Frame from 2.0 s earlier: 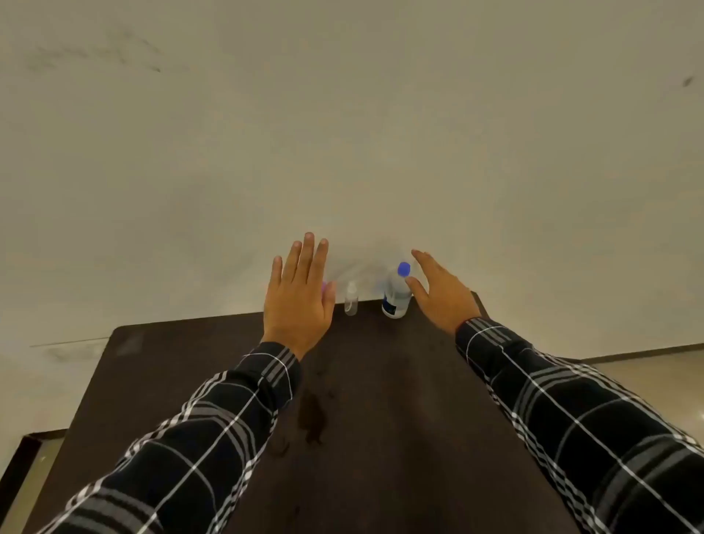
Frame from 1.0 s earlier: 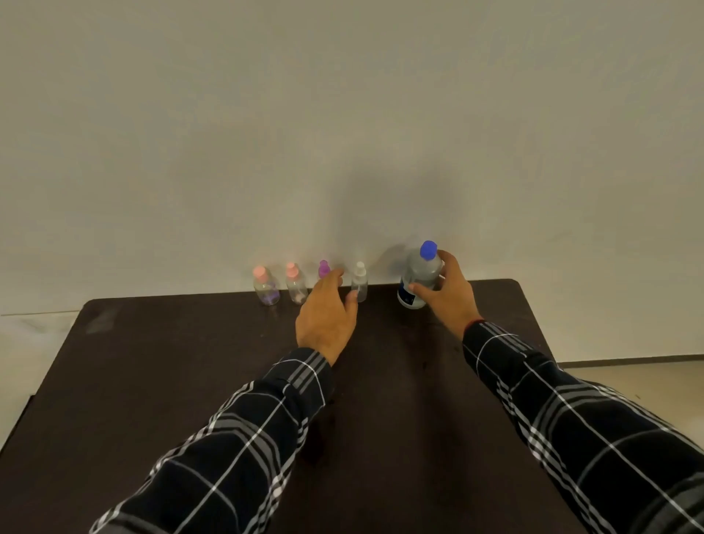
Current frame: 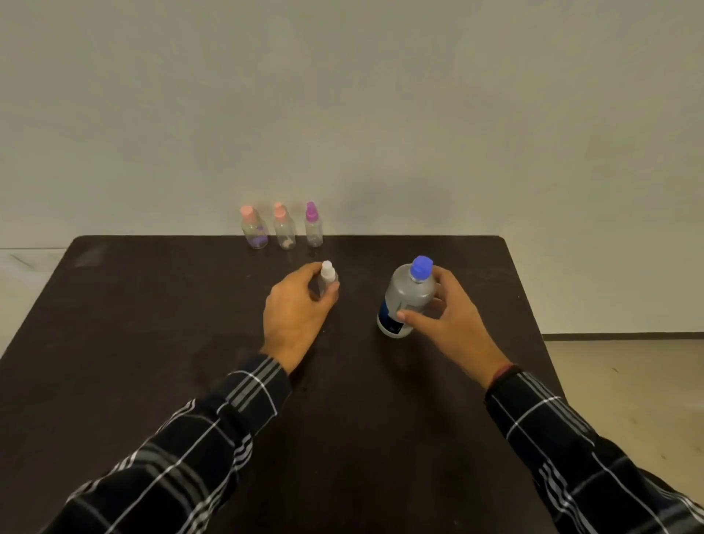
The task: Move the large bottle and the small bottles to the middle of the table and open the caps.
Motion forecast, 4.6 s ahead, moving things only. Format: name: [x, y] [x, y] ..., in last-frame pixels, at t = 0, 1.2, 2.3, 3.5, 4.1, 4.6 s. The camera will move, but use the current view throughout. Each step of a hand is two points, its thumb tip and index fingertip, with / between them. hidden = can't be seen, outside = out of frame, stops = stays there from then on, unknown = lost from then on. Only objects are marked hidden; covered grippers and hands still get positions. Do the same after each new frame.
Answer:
large clear bottle with blue label: [405, 302] [391, 340] [380, 382] [383, 403] [384, 389] [383, 388]
blue screw cap: [421, 268] [406, 302] [391, 334] [394, 348] stops
small clear spray bottle: [328, 288] [314, 350] [298, 395] hidden [287, 439] [287, 439]
white spray pump with tube: [328, 270] [312, 326] [297, 361] hidden [296, 349] [296, 349]
left hand: [337, 283]/[325, 263] [322, 342]/[314, 310] [305, 374]/[300, 359] [346, 400]/[331, 355] [404, 380]/[381, 327] [401, 377]/[379, 324]
right hand: [397, 315]/[417, 268] [383, 354]/[400, 301] [374, 394]/[385, 337] [381, 355]/[393, 335] [390, 356]/[396, 319] [383, 357]/[407, 315]

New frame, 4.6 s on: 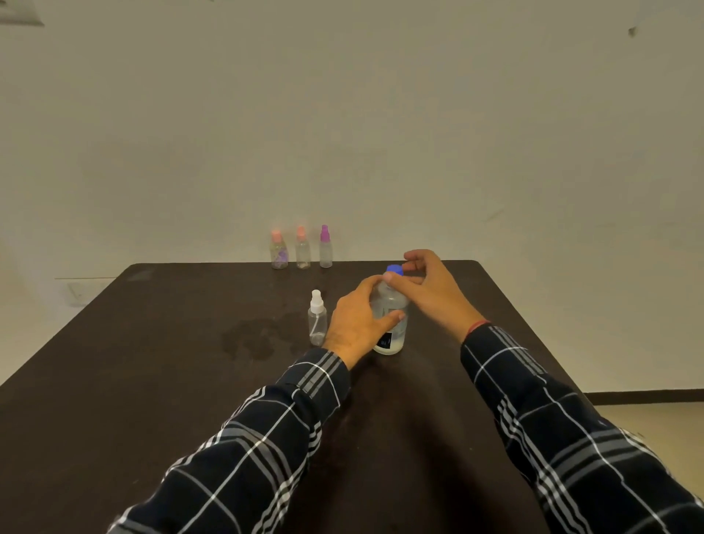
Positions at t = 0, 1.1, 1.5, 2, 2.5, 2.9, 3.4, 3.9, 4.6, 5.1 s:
blue screw cap: [394, 271] [417, 272] [397, 367] hidden hidden hidden hidden hidden hidden [389, 373]
left hand: [403, 312]/[382, 276] [402, 322]/[367, 273] [350, 337]/[346, 323] [329, 328]/[302, 294] [321, 322]/[317, 313] [317, 325]/[316, 311] [315, 325]/[315, 309] [317, 326]/[315, 313] stops
right hand: [387, 275]/[402, 256] [417, 274]/[417, 262] [392, 369]/[395, 356] [342, 332]/[345, 328] [303, 305]/[319, 301] [308, 312]/[317, 287] [302, 316]/[323, 292] [297, 308]/[321, 299] [305, 313]/[316, 287] [324, 295]/[309, 289]

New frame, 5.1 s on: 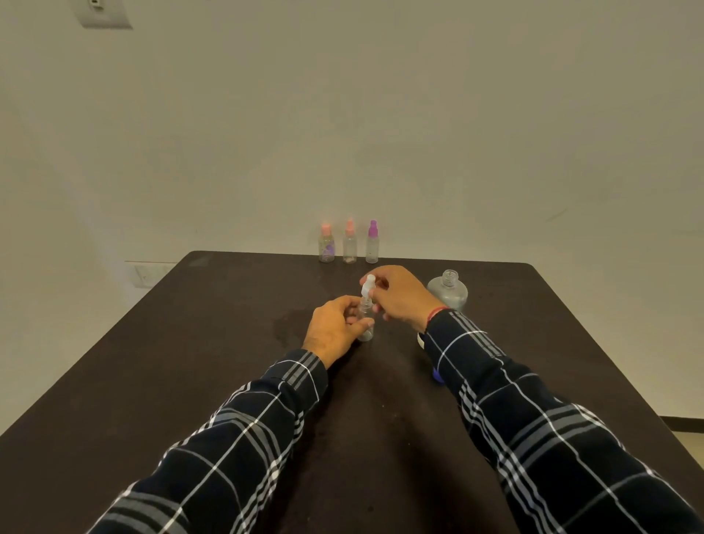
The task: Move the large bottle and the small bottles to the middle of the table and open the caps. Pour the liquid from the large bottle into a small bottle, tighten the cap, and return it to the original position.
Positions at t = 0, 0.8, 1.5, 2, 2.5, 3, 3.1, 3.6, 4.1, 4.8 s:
large clear bottle with blue label: [448, 297] [448, 297] [448, 297] [448, 297] [448, 297] [436, 306] [433, 302] [410, 297] stops
white spray pump with tube: [368, 287] [390, 253] [385, 314] [384, 341] stops
left hand: [370, 322]/[365, 305] [370, 321]/[364, 302] [369, 322]/[365, 304] [370, 323]/[364, 304] [369, 322]/[364, 303] [369, 322]/[365, 299] [371, 323]/[364, 298] [379, 314]/[377, 288] [376, 314]/[372, 288] [375, 316]/[371, 291]
right hand: [376, 290]/[361, 284] [397, 248]/[388, 247] [388, 316]/[390, 313] [373, 335]/[393, 333] [429, 318]/[479, 300] [414, 315]/[441, 278] [411, 315]/[435, 274] [398, 319]/[409, 269] [401, 318]/[405, 269] [406, 315]/[403, 270]

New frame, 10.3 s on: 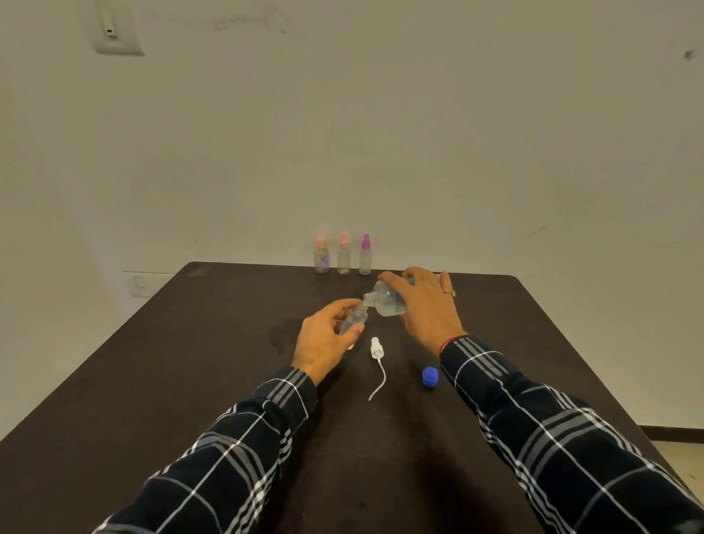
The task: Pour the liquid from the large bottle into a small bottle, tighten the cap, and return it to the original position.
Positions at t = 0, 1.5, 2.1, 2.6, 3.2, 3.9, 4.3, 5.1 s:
large clear bottle with blue label: [394, 298] [392, 297] [391, 299] [405, 297] [425, 309] stops
white spray pump with tube: [377, 351] [377, 351] [377, 351] [377, 351] [377, 351] [374, 347] [377, 281] [353, 277]
left hand: [361, 325]/[357, 300] [360, 324]/[356, 298] [361, 319]/[356, 293] [352, 325]/[351, 302] [346, 332]/[342, 312] stops
right hand: [404, 315]/[384, 275] [404, 314]/[382, 275] [388, 319]/[386, 275] [391, 317]/[405, 275] [409, 317]/[433, 283] [365, 339]/[385, 339] [373, 281]/[375, 273] [357, 277]/[354, 264]

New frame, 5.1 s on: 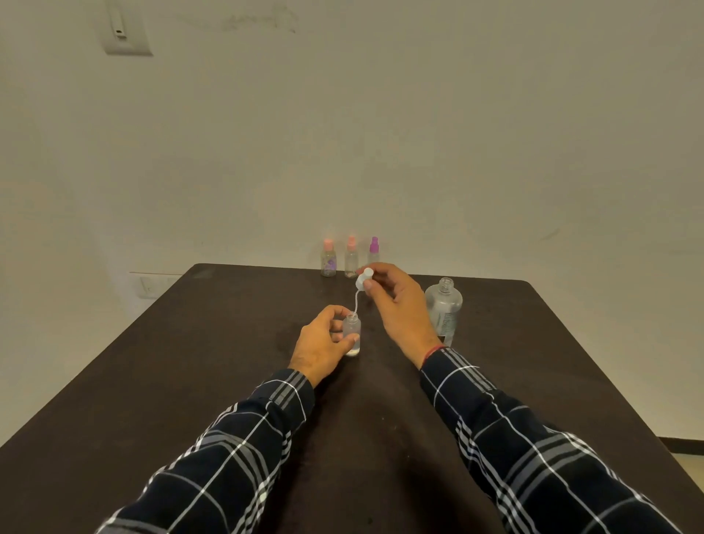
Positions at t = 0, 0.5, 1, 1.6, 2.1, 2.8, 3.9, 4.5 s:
white spray pump with tube: [363, 282] [355, 306] [351, 308] stops
right hand: [367, 282]/[363, 268] [357, 304]/[355, 295] [346, 308]/[350, 307] [349, 315]/[347, 306] [349, 311]/[353, 307] [335, 324]/[359, 307] [346, 326]/[354, 311] [342, 320]/[347, 297]

